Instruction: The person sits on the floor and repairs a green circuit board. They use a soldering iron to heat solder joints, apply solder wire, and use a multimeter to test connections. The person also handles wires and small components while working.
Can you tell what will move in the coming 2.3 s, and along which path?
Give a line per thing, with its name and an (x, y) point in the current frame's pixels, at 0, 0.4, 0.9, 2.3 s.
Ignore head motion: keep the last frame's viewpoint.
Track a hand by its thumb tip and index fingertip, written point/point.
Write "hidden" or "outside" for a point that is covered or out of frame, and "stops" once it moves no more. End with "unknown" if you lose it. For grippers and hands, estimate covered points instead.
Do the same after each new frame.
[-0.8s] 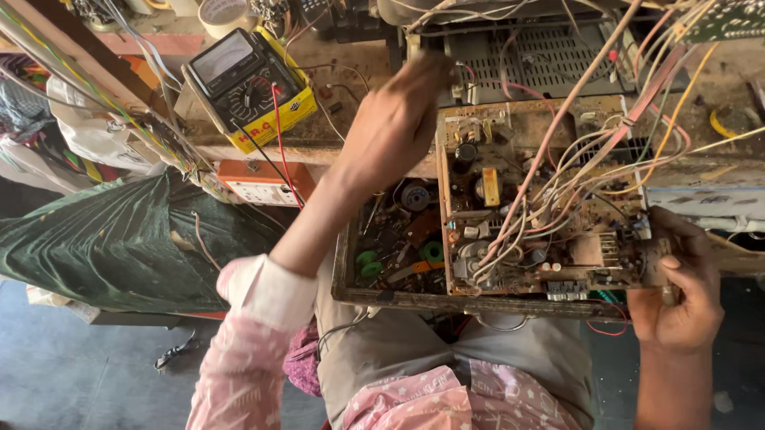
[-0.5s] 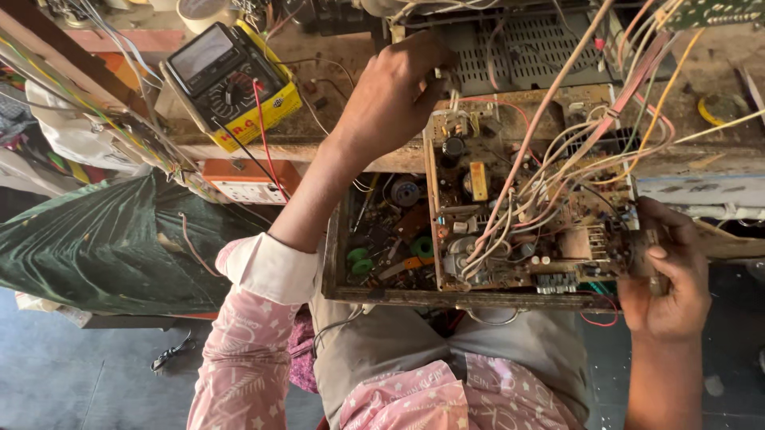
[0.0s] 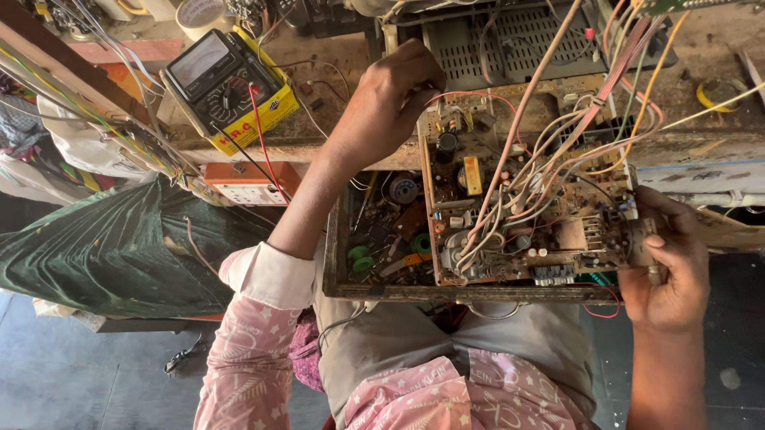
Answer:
left hand: (434, 90)/(437, 81) (434, 96)/(438, 90) (443, 109)/(440, 96) (441, 108)/(430, 99)

